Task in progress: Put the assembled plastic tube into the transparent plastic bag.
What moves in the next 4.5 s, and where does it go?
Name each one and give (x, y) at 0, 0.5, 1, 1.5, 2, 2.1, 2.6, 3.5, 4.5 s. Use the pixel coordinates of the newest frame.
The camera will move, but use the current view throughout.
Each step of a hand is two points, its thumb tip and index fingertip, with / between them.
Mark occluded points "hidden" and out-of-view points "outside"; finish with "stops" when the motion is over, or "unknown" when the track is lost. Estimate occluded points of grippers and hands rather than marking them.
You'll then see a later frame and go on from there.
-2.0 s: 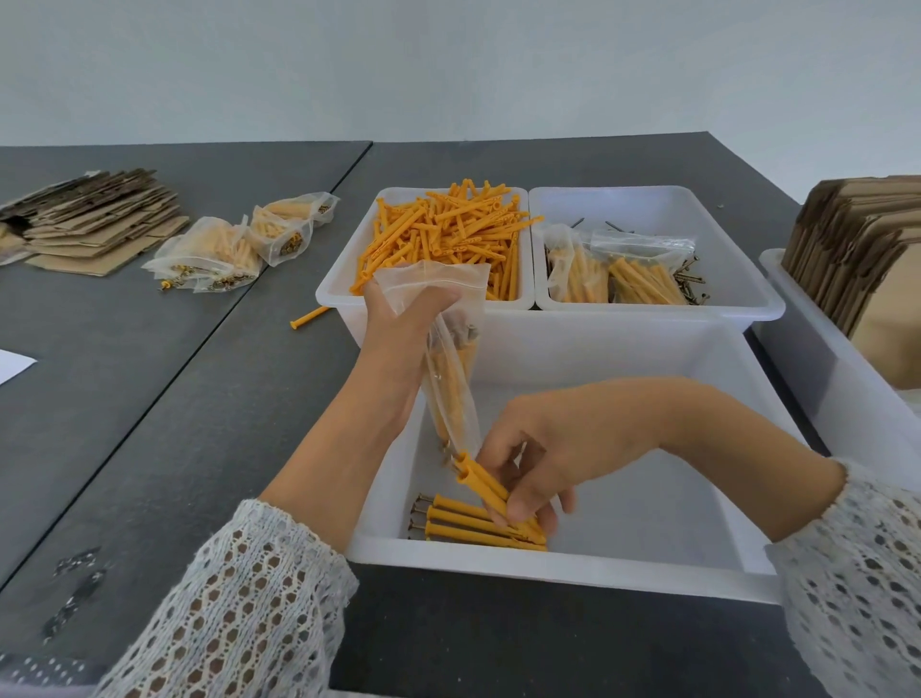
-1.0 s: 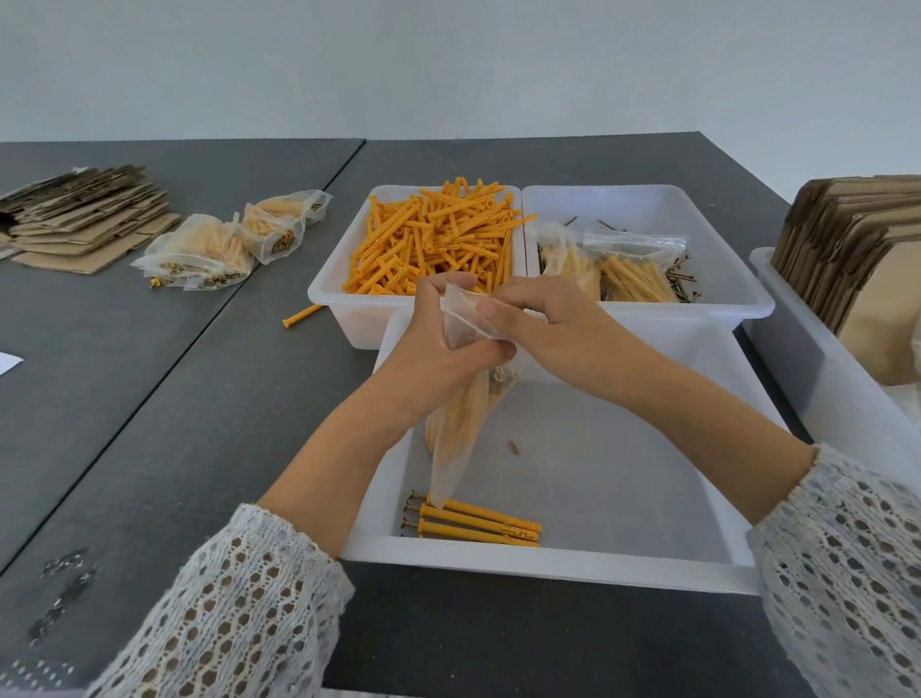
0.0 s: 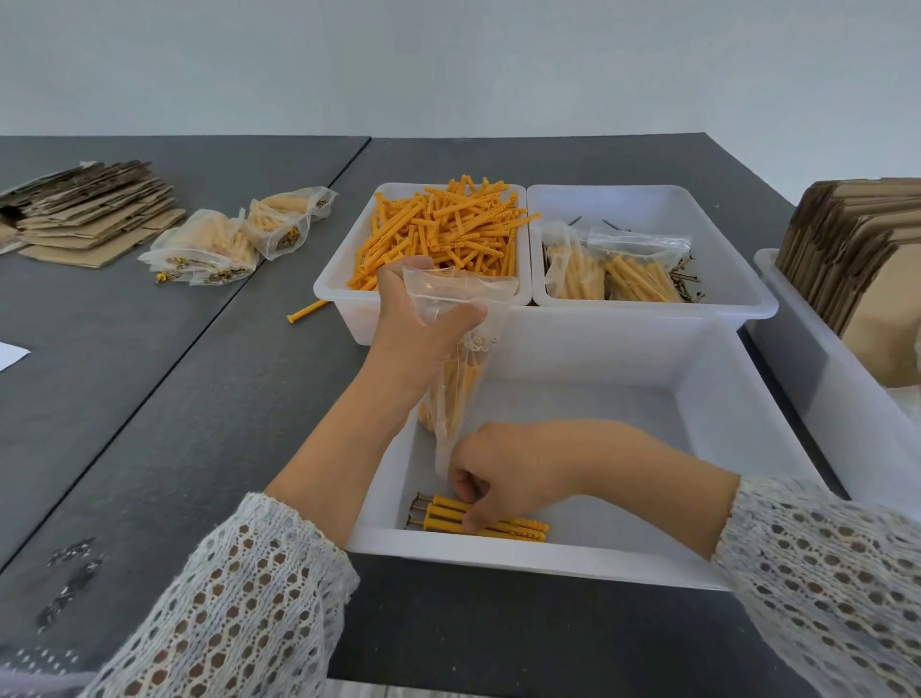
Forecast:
bunch of yellow plastic tubes with screws: (484, 518) (512, 508) (557, 229) (485, 315) hidden hidden hidden hidden hidden
pair of yellow plastic tubes with screws: (478, 533) (478, 533) (478, 533) (478, 533) (478, 533) (478, 533) (482, 532) (513, 467) (499, 290)
transparent zip bag of yellow tubes: (456, 368) (456, 371) (463, 373) (466, 382) (468, 375) (464, 371) (464, 368) (459, 369) (477, 396)
left hand: (478, 304)/(428, 258) (484, 302)/(430, 259) (506, 319)/(452, 259) (513, 341)/(476, 275) (494, 319)/(449, 258) (488, 314)/(442, 257) (485, 309)/(437, 255) (491, 309)/(433, 254) (526, 357)/(497, 282)
right hand: (454, 522)/(474, 501) (493, 520)/(506, 503) (562, 222)/(545, 220) (486, 298)/(481, 316) (569, 279)/(549, 286) (550, 310)/(535, 327) (478, 527)/(499, 522) (526, 482)/(524, 489) (490, 307)/(488, 328)

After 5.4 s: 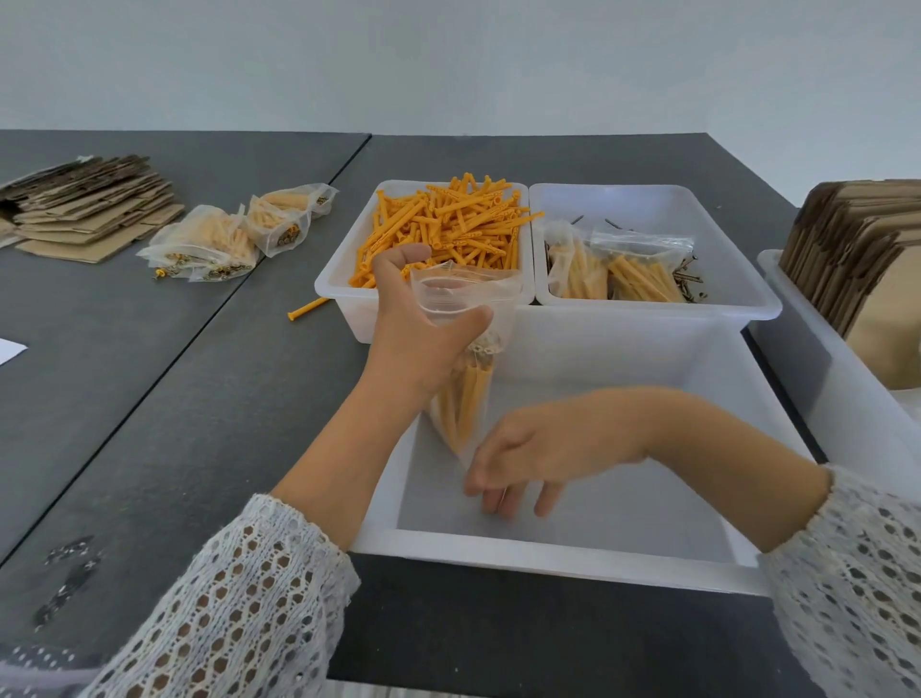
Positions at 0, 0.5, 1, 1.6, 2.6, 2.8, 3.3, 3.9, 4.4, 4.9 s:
single yellow plastic tube with screw: hidden hidden (519, 468) (523, 265) hidden hidden hidden hidden hidden hidden
transparent zip bag of yellow tubes: (466, 363) (464, 362) (462, 364) (475, 372) (481, 388) (511, 400) (517, 417) (526, 421) (539, 431) (552, 429)
left hand: (483, 313)/(431, 254) (481, 306)/(427, 251) (487, 313)/(431, 256) (511, 330)/(457, 260) (527, 357)/(498, 306) (479, 367)/(465, 343) (482, 380)/(474, 373) (487, 355)/(495, 386) (513, 385)/(487, 360) (510, 367)/(508, 329)
right hand: (477, 474)/(475, 492) (464, 535)/(449, 537) (499, 431)/(491, 448) (550, 242)/(539, 232) (536, 348)/(549, 348) (579, 343)/(590, 346) (584, 387)/(604, 378) (587, 346)/(582, 366) (617, 360)/(608, 377) (605, 381)/(646, 385)

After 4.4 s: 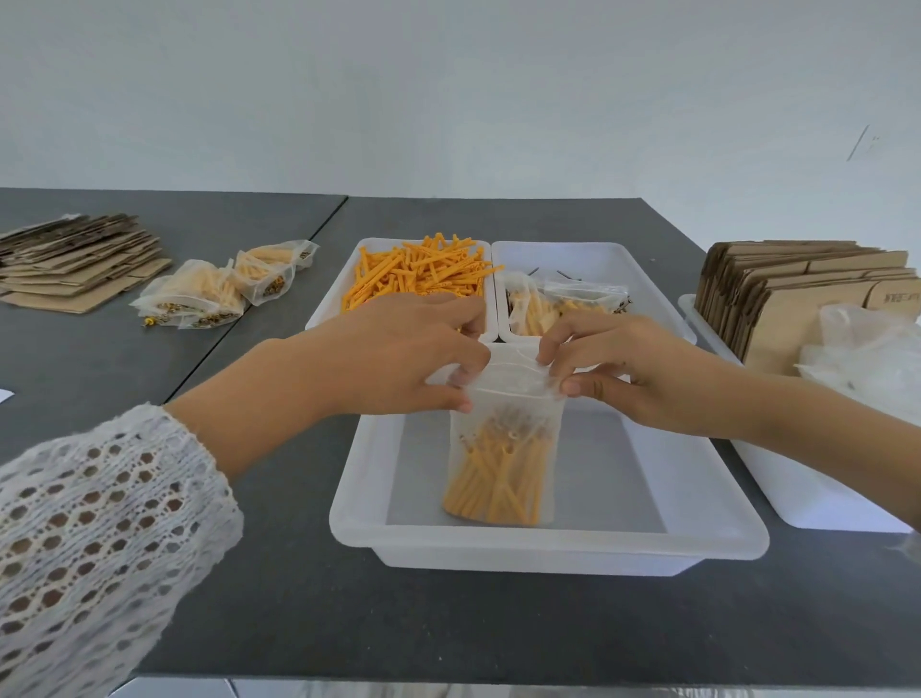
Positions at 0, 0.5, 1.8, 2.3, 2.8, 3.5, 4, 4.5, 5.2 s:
transparent zip bag of yellow tubes: (504, 439) (514, 438) (513, 448) (528, 452) (534, 445) (545, 442) (547, 436) (538, 434) (551, 371)
left hand: (482, 402)/(460, 383) (479, 390)/(476, 358) (508, 350)/(516, 351) (581, 386)/(567, 397) (558, 377)/(547, 384) (499, 376)/(485, 382) (496, 364)/(482, 370) (509, 366)/(502, 378) (539, 287)/(540, 316)
right hand: (563, 380)/(556, 393) (554, 397)/(584, 398) (569, 387)/(562, 394) (576, 387)/(571, 394) (595, 388)/(595, 396) (615, 399)/(616, 403) (617, 401)/(619, 404) (571, 389)/(572, 397) (565, 374)/(577, 335)

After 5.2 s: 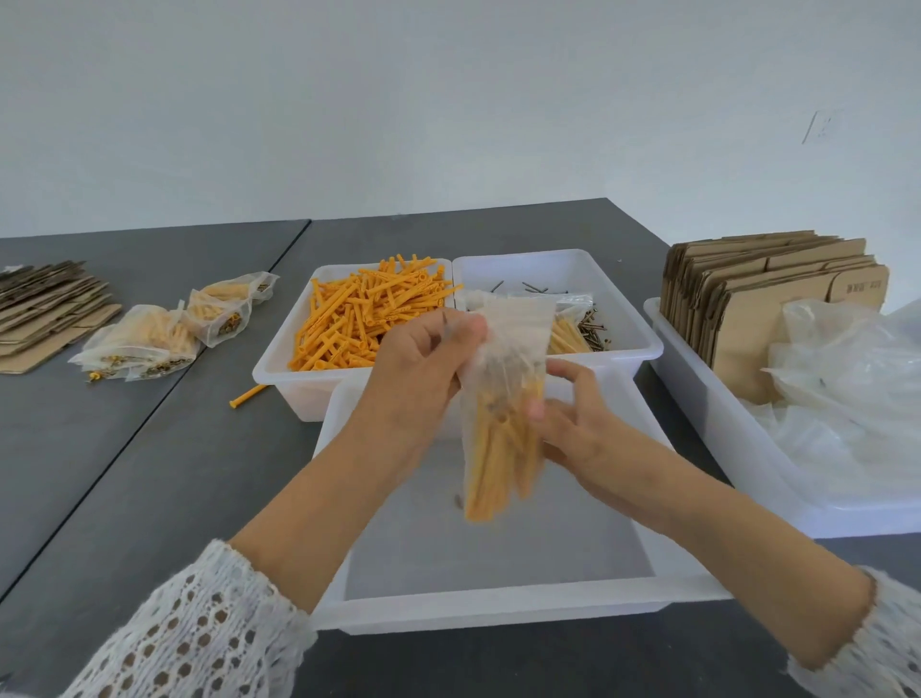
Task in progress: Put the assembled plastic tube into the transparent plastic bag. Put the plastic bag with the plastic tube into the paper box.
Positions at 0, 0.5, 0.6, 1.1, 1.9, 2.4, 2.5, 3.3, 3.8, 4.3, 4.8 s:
transparent zip bag of yellow tubes: (504, 406) (549, 311) (564, 293) (568, 318) (584, 321) stops
large white plastic tray: (504, 494) (504, 494) (504, 494) (504, 494) (386, 540) (278, 512) (268, 513) (268, 498) stops
small brown cardboard box: (792, 335) (792, 335) (792, 335) (792, 335) (792, 335) (792, 335) (792, 335) (800, 332) (818, 322) (792, 94) (625, 416)
left hand: (482, 317)/(486, 348) (450, 323)/(465, 329) (438, 335)/(452, 337) (436, 402)/(450, 407) (311, 418)/(330, 422) (283, 400)/(287, 399) (338, 382)/(341, 384) (495, 421)/(499, 405) (497, 419)/(501, 405) (533, 339)/(526, 307) (574, 423)/(548, 385)
right hand: (516, 411)/(534, 359) (528, 305)/(566, 288) (546, 279)/(590, 261) (568, 308)/(592, 295) (550, 595)/(507, 524) (436, 539)/(403, 475) (425, 537)/(395, 468) (809, 327)/(772, 279) (824, 277)/(811, 285) outside (713, 374)/(727, 388)

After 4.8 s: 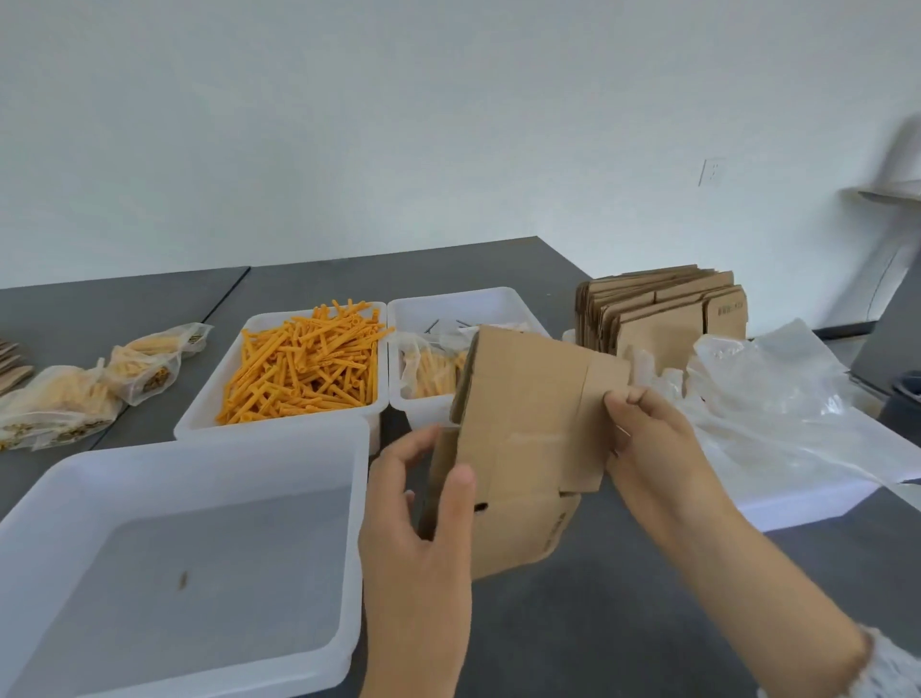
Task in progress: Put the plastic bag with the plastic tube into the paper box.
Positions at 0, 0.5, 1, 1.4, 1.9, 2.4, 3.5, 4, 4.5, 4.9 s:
small brown cardboard box: (527, 446) (493, 453) (505, 488) (513, 497) (519, 491) (522, 493) (507, 493) (499, 493) (493, 495) (502, 505)
left hand: (467, 459)/(447, 425) (450, 482)/(437, 459) (442, 505)/(420, 479) (474, 519)/(449, 459) (444, 492)/(431, 432) (476, 510)/(436, 434) (458, 511)/(425, 440) (455, 504)/(452, 448) (445, 489)/(416, 435) (457, 488)/(442, 419)
right hand: (607, 400)/(615, 412) (590, 458)/(580, 444) (596, 458)/(596, 437) (578, 453)/(550, 431) (582, 478)/(583, 432) (596, 513)/(580, 431) (584, 406)/(514, 419) (573, 407)/(504, 406) (538, 442)/(538, 401) (541, 440)/(521, 427)

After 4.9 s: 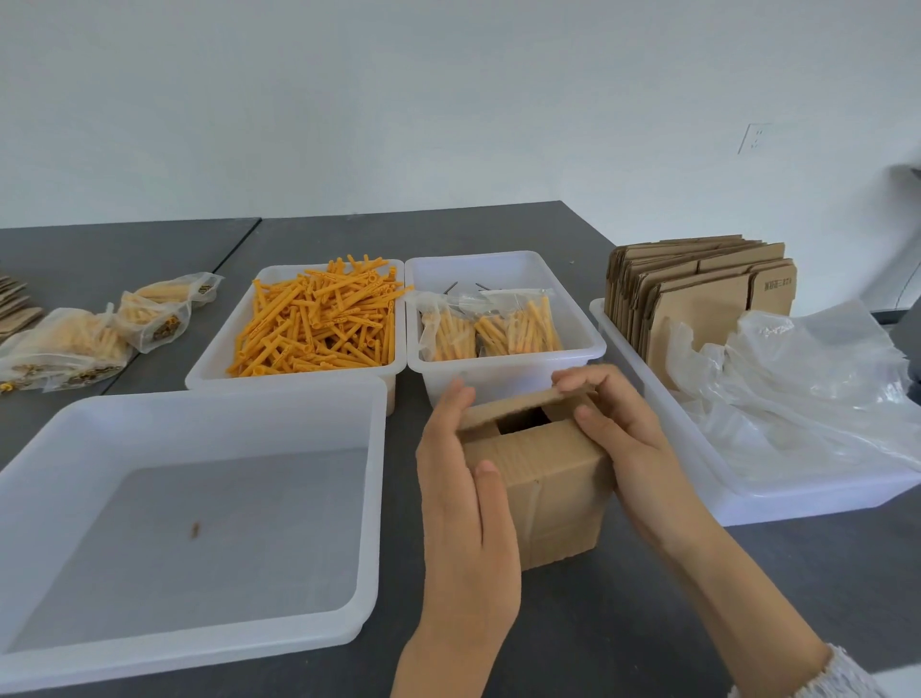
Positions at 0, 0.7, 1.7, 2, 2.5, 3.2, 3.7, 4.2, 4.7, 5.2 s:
transparent zip bag of yellow tubes: (528, 324) (528, 324) (528, 324) (528, 324) (528, 324) (537, 329) (542, 275) (522, 359) (528, 406) (516, 470)
small brown cardboard box: (530, 475) (532, 478) (540, 421) (533, 439) (529, 455) (519, 444) (512, 446) (514, 455) stops
left hand: (483, 455)/(472, 382) (567, 460)/(550, 364) (480, 458)/(504, 441) (488, 502)/(480, 477) (544, 505)/(452, 396) (536, 502)/(459, 410) (534, 497)/(444, 405) (535, 502)/(442, 408) (532, 504)/(440, 408) (539, 509)/(447, 406)
right hand: (572, 410)/(551, 395) (599, 397)/(549, 383) (504, 514)/(572, 450) (544, 518)/(566, 430) (592, 527)/(579, 464) (501, 339)/(521, 282) (526, 278)/(548, 237) (494, 347)/(478, 329) (546, 414)/(513, 396) (496, 470)/(500, 468)

